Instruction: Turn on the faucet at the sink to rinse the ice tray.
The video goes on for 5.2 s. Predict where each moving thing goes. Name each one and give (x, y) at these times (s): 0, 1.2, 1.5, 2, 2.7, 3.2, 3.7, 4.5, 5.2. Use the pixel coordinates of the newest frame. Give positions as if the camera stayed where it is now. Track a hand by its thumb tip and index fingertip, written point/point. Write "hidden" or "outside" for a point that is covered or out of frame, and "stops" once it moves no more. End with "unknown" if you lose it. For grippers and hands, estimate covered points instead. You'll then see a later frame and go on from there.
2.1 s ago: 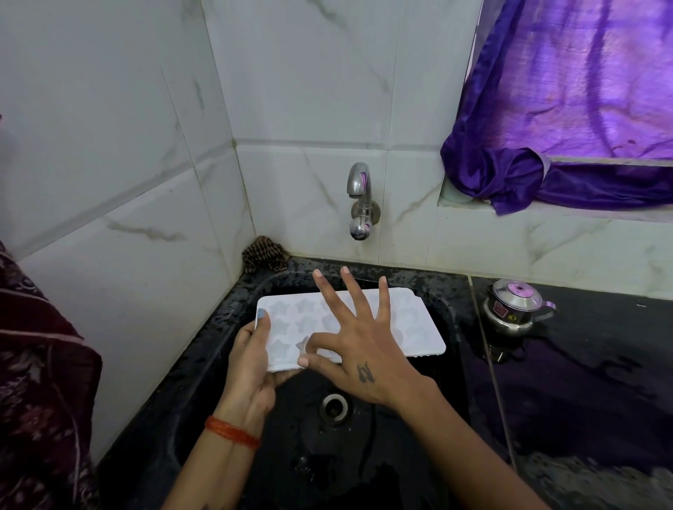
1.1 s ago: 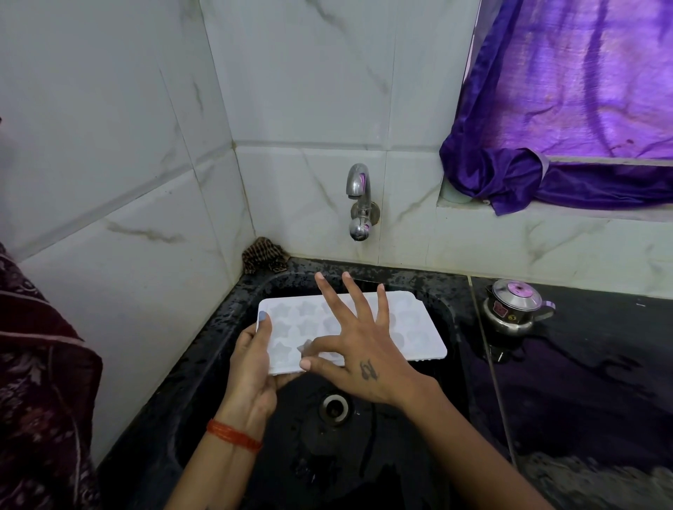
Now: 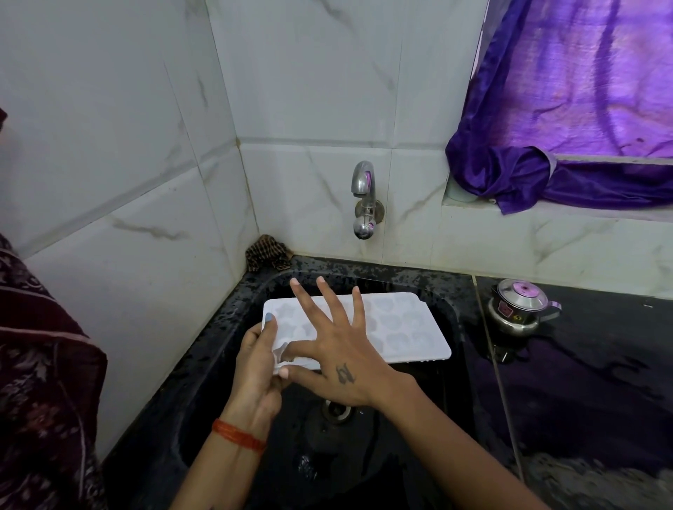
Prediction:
white plastic ice tray: (355, 331) (356, 336) (353, 337) (352, 330) (346, 334) (342, 335) (357, 327) (358, 315) (355, 312)
left hand: (271, 309)/(281, 317) (276, 322)/(281, 326) (272, 322)/(280, 324) (268, 314)/(282, 314) (263, 322)/(275, 322) (268, 330)/(279, 331) (290, 345)/(296, 343) (303, 346)/(302, 342) (300, 342)/(300, 342)
right hand: (275, 365)/(276, 356) (385, 314)/(411, 287) (344, 324)/(373, 290) (276, 345)/(268, 311) (385, 339)/(380, 305) (408, 328)/(402, 319) (416, 313)/(416, 304) (415, 297)/(415, 286) (412, 299)/(410, 287)

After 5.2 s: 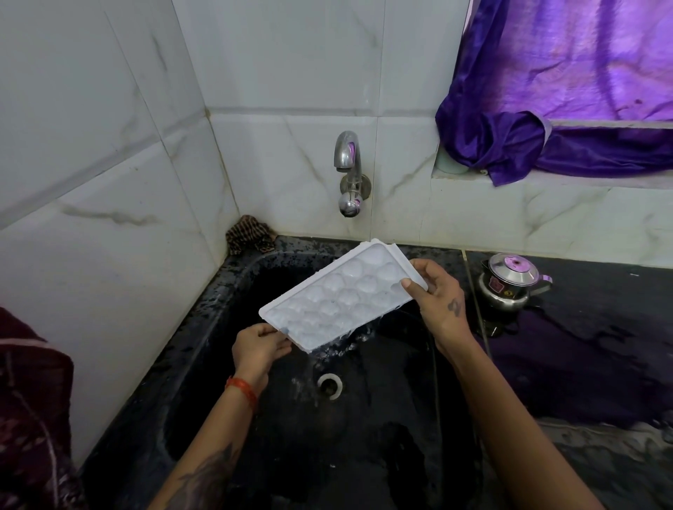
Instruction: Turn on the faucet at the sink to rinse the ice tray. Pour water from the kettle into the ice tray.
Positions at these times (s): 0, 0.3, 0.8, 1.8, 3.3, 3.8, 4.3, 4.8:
white plastic ice tray: (343, 295) (340, 295) (334, 296) (332, 299) (367, 331) (493, 376) (582, 423) (586, 427)
left hand: (287, 328)/(287, 328) (283, 327)/(280, 326) (275, 324)/(272, 322) (267, 324)/(266, 314) (298, 336)/(288, 327) (411, 369)/(410, 357) (501, 406)/(490, 393) (503, 390)/(471, 369)
right hand: (402, 280)/(400, 268) (402, 282)/(401, 271) (400, 285)/(401, 278) (404, 291)/(405, 290) (435, 342)/(441, 337) (576, 396)/(574, 386) outside/(668, 442) (669, 426)/(669, 432)

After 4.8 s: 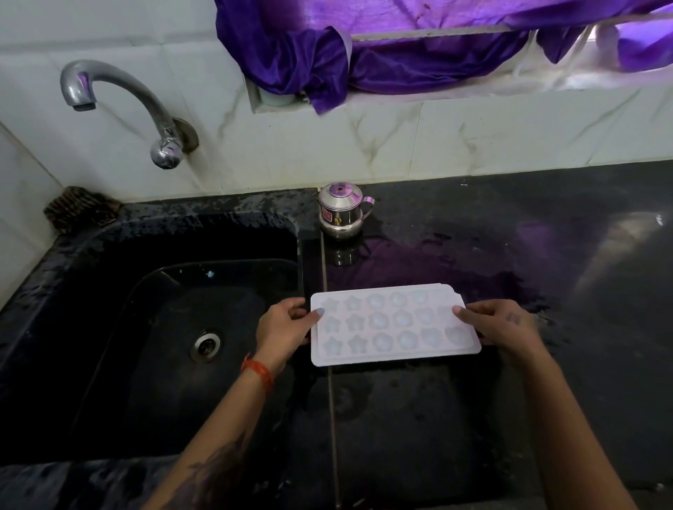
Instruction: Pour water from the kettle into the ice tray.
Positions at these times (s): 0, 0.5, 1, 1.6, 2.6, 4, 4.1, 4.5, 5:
small steel kettle with lid: (341, 209) (341, 209) (341, 206) (348, 224) (386, 278) (384, 276) (390, 277) (410, 284) (412, 286)
left hand: (320, 309)/(302, 297) (339, 238)/(305, 219) (353, 220)/(331, 203) (358, 238)/(336, 220) (403, 289)/(382, 281) (402, 284)/(368, 280) (408, 285)/(377, 281) (419, 296)/(402, 291) (418, 298)/(408, 294)
right hand: (451, 306)/(458, 311) (391, 217)/(406, 211) (348, 185)/(363, 216) (359, 202)/(373, 226) (389, 247)/(415, 272) (387, 245)/(419, 273) (392, 245)/(421, 271) (403, 250)/(440, 272) (403, 253)/(439, 272)

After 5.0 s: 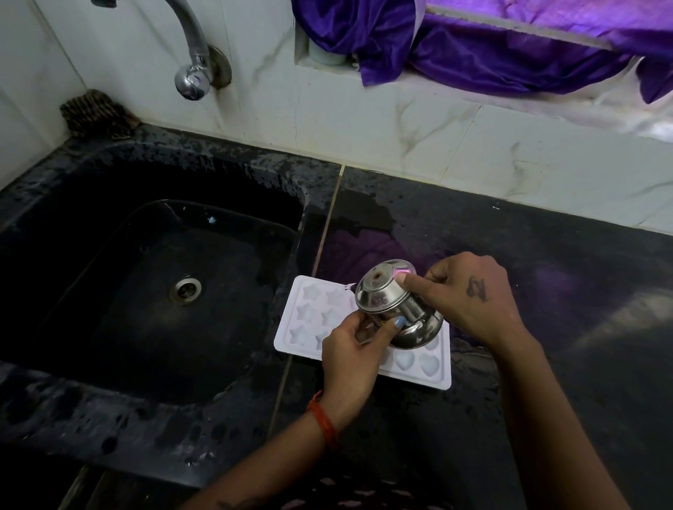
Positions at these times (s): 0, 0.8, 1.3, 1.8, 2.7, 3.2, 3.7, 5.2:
small steel kettle with lid: (399, 303) (416, 309) (424, 313) (428, 308) (459, 322) (458, 316) (483, 329) (512, 333)
left hand: (400, 318)/(392, 310) (424, 327)/(413, 315) (426, 328)/(419, 322) (435, 326)/(426, 314) (454, 334)/(449, 332) (462, 333)/(449, 319) (486, 343)/(474, 333) (524, 351)/(503, 346)
right hand: (399, 267)/(432, 299) (424, 277)/(447, 312) (426, 278)/(458, 315) (442, 281)/(459, 315) (463, 283)/(488, 321) (475, 288)/(489, 324) (498, 295)/(514, 330) (525, 301)/(541, 334)

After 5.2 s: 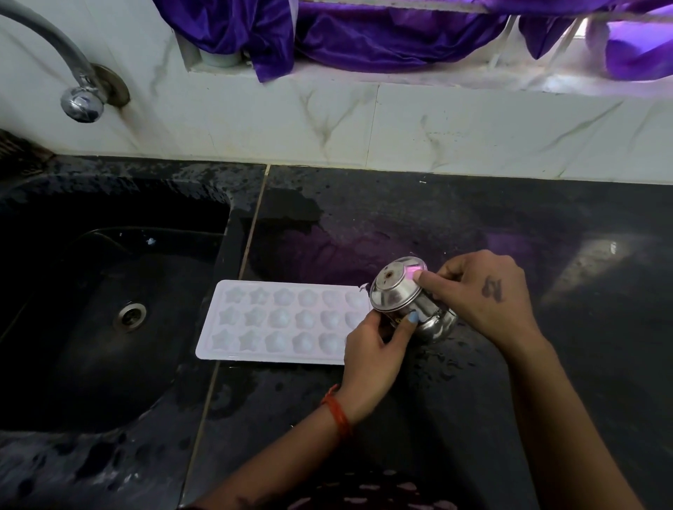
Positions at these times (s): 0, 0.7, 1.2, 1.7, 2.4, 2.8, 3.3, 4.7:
small steel kettle with lid: (412, 299) (419, 301) (400, 294) (303, 307) (266, 311) (268, 309) (293, 310) (325, 320)
left hand: (421, 314)/(414, 313) (428, 314)/(421, 313) (406, 312)/(395, 296) (312, 321)/(303, 310) (271, 318)/(277, 314) (277, 318)/(275, 314) (301, 318)/(301, 315) (331, 329)/(333, 330)
right hand: (415, 265)/(437, 295) (421, 265)/(443, 297) (415, 265)/(428, 297) (302, 275)/(327, 301) (245, 275)/(274, 299) (264, 279)/(287, 299) (284, 278)/(308, 300) (316, 285)/(341, 314)

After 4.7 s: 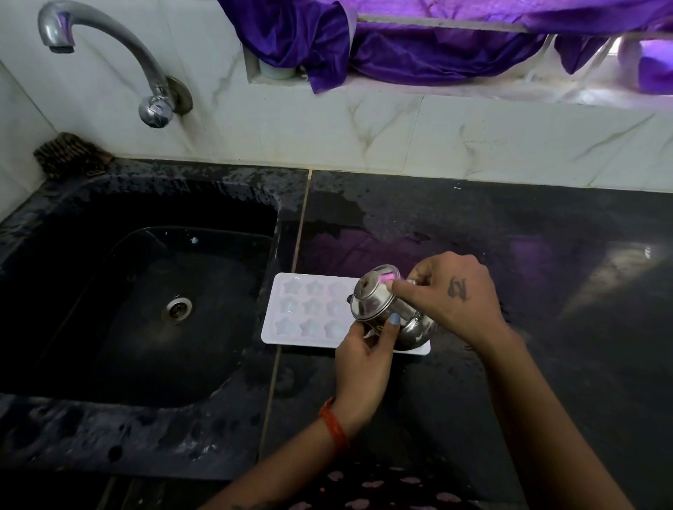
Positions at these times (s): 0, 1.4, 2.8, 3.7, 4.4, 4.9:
small steel kettle with lid: (391, 306) (420, 310) (452, 312) (464, 306) (475, 315) (480, 317)
left hand: (395, 316)/(393, 318) (427, 320)/(419, 327) (461, 324)/(451, 329) (469, 323)/(460, 314) (469, 329)/(474, 327) (483, 326)/(477, 332)
right hand: (387, 273)/(411, 299) (416, 273)/(443, 298) (448, 277)/(472, 302) (475, 281)/(491, 304) (474, 279)/(498, 298) (483, 283)/(505, 309)

